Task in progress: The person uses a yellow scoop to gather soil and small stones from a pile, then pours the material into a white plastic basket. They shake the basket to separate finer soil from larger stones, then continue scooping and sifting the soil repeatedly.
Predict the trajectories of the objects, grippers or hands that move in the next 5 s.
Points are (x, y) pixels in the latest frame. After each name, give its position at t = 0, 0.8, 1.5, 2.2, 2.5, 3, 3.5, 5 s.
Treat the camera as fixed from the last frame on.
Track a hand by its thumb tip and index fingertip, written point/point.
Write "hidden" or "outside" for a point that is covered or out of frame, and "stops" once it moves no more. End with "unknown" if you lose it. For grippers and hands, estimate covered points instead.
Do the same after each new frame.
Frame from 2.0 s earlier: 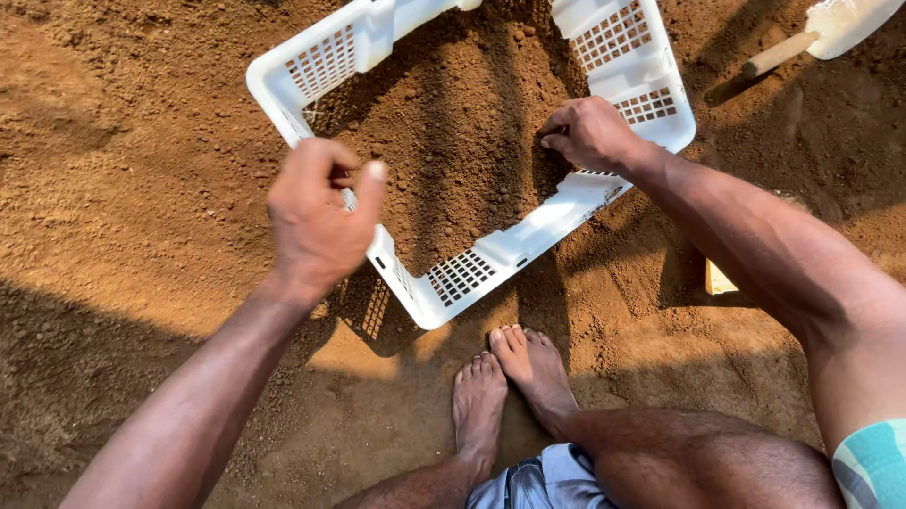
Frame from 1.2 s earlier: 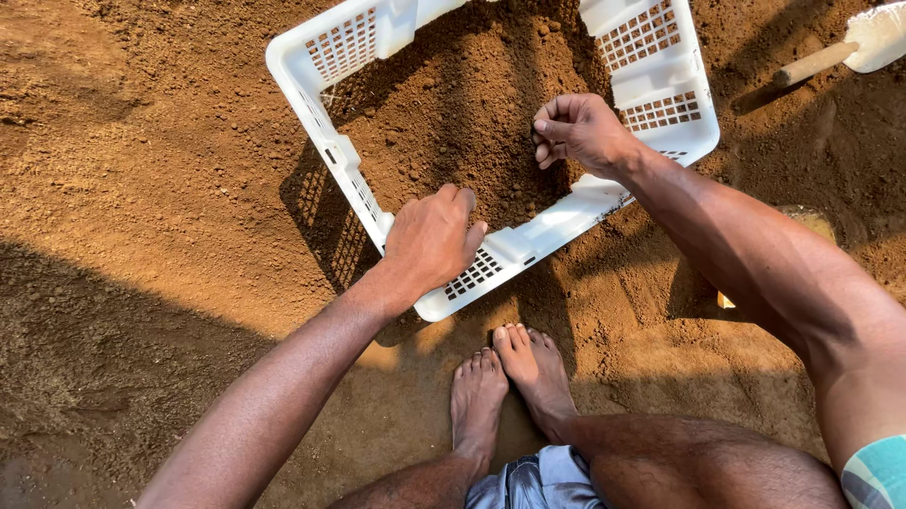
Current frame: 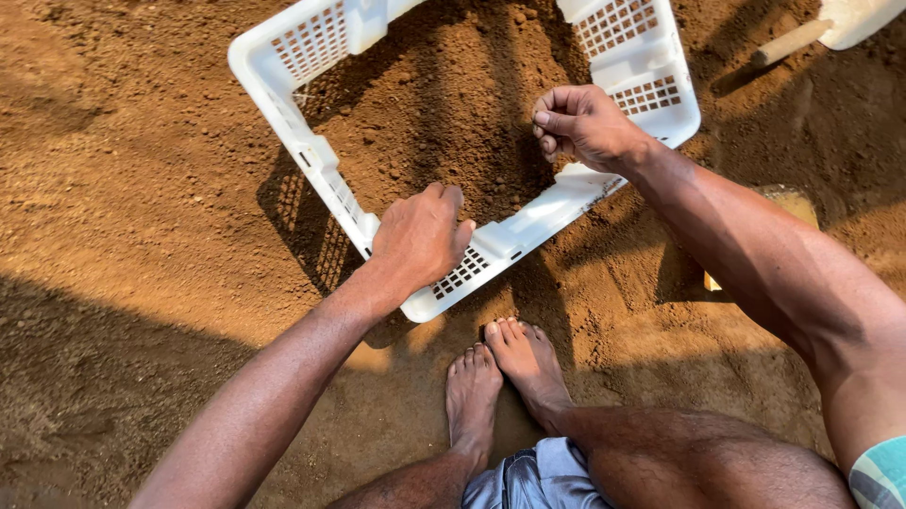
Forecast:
white plastic basket: (464, 110) (464, 110) (464, 110) (464, 110) (464, 110) (457, 124) (450, 138) (244, 83)
left hand: (469, 228)/(449, 210) (455, 213)/(445, 205) (430, 156)/(432, 154) (532, 210)/(523, 206) (523, 214)/(516, 207) (321, 163)/(299, 161) (219, 158)/(237, 173) outside
right hand: (540, 115)/(538, 122) (532, 123)/(532, 125) (505, 165)/(509, 171) (768, 227)/(769, 230) (763, 220)/(765, 213) (658, 25)/(650, 54) (654, 68)/(649, 65) (479, 276)/(488, 253)

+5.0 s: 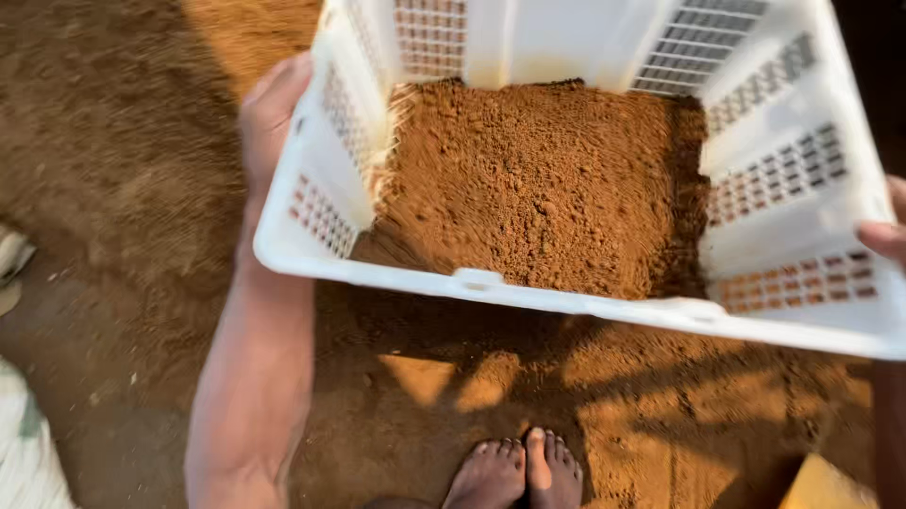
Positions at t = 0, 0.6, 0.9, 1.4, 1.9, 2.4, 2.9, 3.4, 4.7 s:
white plastic basket: (559, 170) (624, 192) (656, 206) (556, 204) (662, 206) (598, 184) (690, 168) (711, 177) (862, 242)
yellow plastic scoop: (828, 489) (828, 489) (828, 489) (828, 489) (828, 489) (828, 489) (828, 489) (828, 489) outside
left hand: (356, 108)/(384, 126) (402, 176)/(412, 188) (386, 175)/(389, 197) (382, 179)/(385, 183) (407, 166)/(420, 178) (415, 144)/(423, 156) (483, 196)/(482, 181) (503, 206)/(505, 192) (723, 306)/(725, 291)
right hand: (566, 404)/(583, 390) (526, 425)/(546, 406) (544, 401)/(562, 383) (585, 399)/(602, 380) (560, 428)/(575, 411) (559, 437)/(573, 425) (565, 460)/(569, 432) (568, 463)/(569, 434) (562, 461)/(571, 441)

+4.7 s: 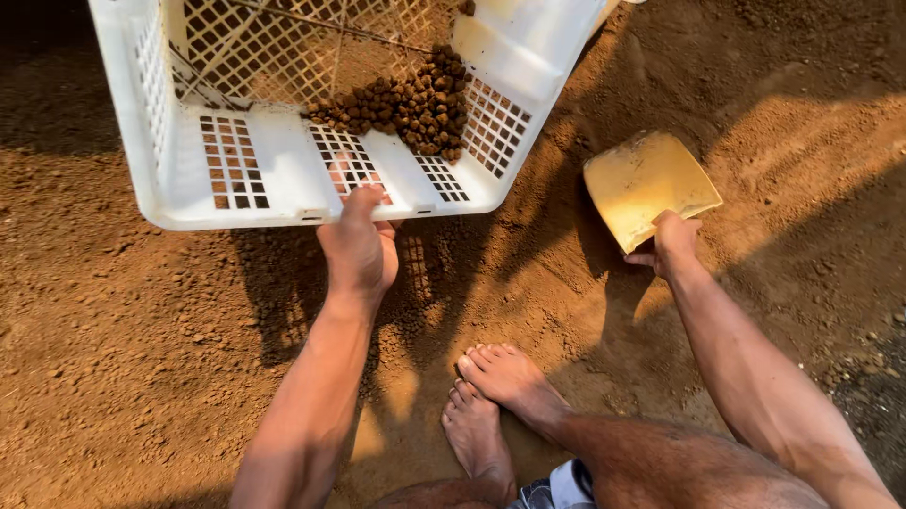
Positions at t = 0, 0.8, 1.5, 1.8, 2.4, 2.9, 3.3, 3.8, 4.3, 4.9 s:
white plastic basket: (340, 64) (334, 2) outside (419, 32) (414, 0) (642, 0) (706, 140) (695, 194) stops
yellow plastic scoop: (650, 189) (343, 157) (289, 168) (265, 173) (309, 193) (454, 234) (502, 293) (376, 414) outside outside
left hand: (375, 192)/(368, 177) (246, 166)/(242, 146) (228, 132)/(236, 113) (214, 152)/(219, 132) (200, 115)/(192, 91) (549, 165)/(549, 192) (667, 257)/(654, 259) (505, 425)/(503, 438) outside outside
right hand: (476, 373)/(468, 351) (366, 148)/(406, 130) (349, 134)/(336, 132) (380, 144)/(372, 142) (388, 161)/(385, 156) (501, 242)/(499, 222) (527, 301)/(519, 266) (447, 331)/(426, 294) (279, 503)/(277, 483) outside

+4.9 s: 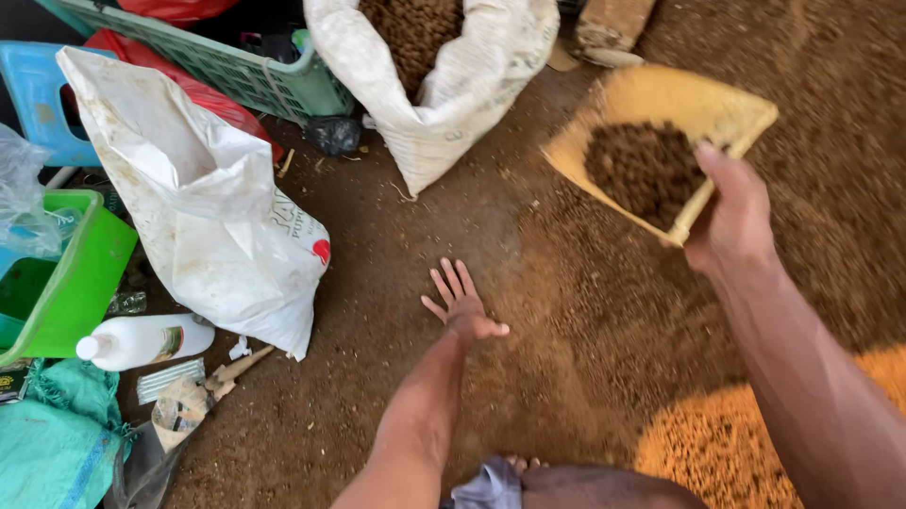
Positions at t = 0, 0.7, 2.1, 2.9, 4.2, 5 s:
yellow plastic scoop: (658, 153) (659, 185) (659, 402) (685, 402) (695, 403) (725, 443)
left hand: (509, 325)/(452, 263) (468, 333)/(417, 262) (650, 366)/(661, 365) (676, 368)/(673, 366) (678, 371)/(680, 367) (712, 397)/(733, 402)
right hand: (701, 149)/(681, 142) (698, 153)/(719, 150) (821, 413)/(813, 406) (806, 401)/(801, 405) (729, 404)/(727, 393) (779, 433)/(776, 444)

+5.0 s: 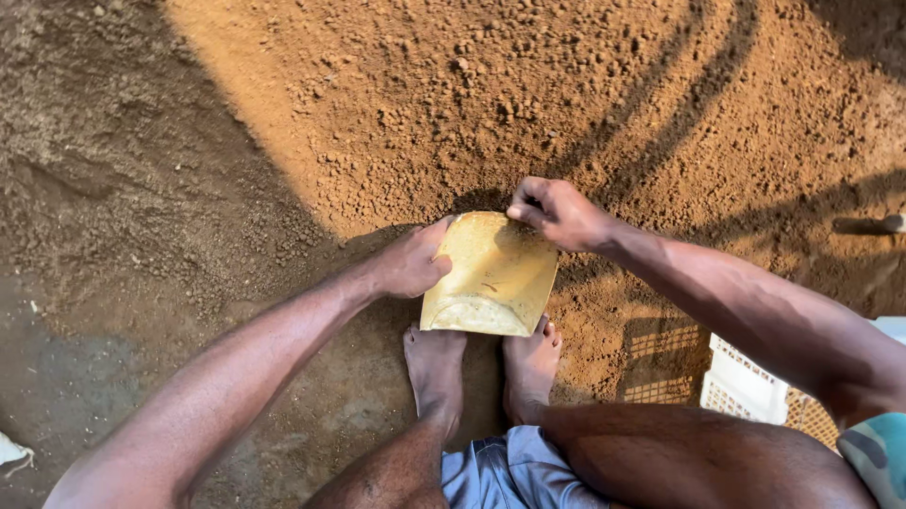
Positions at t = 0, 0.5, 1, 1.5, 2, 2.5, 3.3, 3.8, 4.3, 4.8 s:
yellow plastic scoop: (491, 274) (516, 279) (548, 262) (549, 250) (540, 239) (535, 238) (525, 232) (526, 234) (538, 233) (535, 238)
left hand: (445, 257)/(465, 226) (480, 257)/(499, 234) (510, 242)/(525, 229) (508, 235)/(524, 217) (495, 226)/(503, 204) (492, 227)/(501, 216) (483, 222)/(486, 206) (486, 223)/(489, 207) stops
right hand: (510, 213)/(519, 216) (563, 254)/(555, 247) (652, 138)/(649, 134) (635, 117)/(635, 121) (589, 159)/(590, 152) (585, 148)/(589, 150) (558, 145)/(560, 134) (576, 196)/(577, 199) (579, 92)/(579, 92) (580, 164)/(572, 169)

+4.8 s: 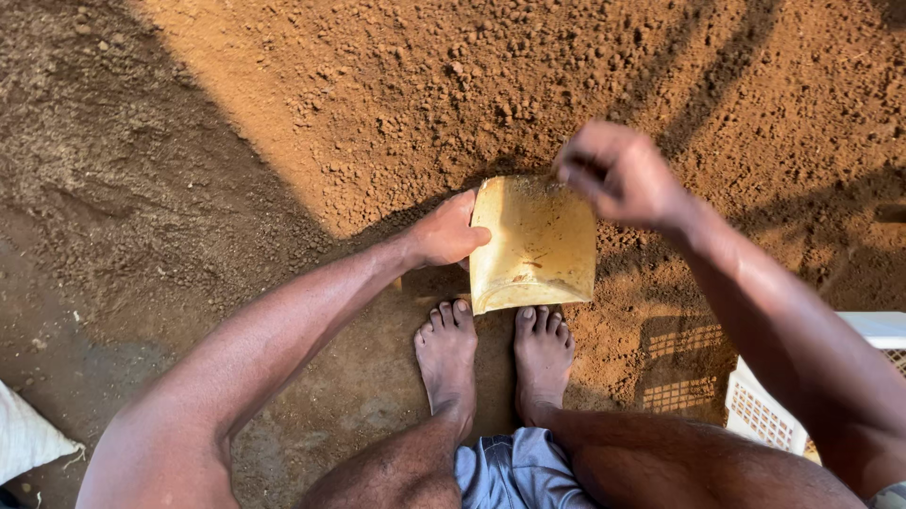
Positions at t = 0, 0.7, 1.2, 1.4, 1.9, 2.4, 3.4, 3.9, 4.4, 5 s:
yellow plastic scoop: (532, 243) (525, 265) (538, 293) (539, 303) (545, 293) (549, 284) (558, 276) (553, 285) (542, 288) (539, 290)
left hand: (486, 232)/(490, 215) (485, 255)/(493, 239) (503, 274)/(526, 255) (504, 282)/(524, 274) (509, 273)/(531, 255) (512, 266)/(527, 251) (521, 258)/(534, 243) (513, 266)/(532, 247) (506, 270)/(523, 254) (500, 273)/(520, 265)
right hand: (571, 168)/(563, 174) (557, 152)/(563, 154) (625, 234)/(622, 232) (652, 206)/(649, 208) (598, 189)/(602, 192) (608, 222)/(605, 231) (615, 238)/(611, 246) (606, 207)/(604, 204) (587, 205)/(595, 202) (583, 266)/(578, 267)

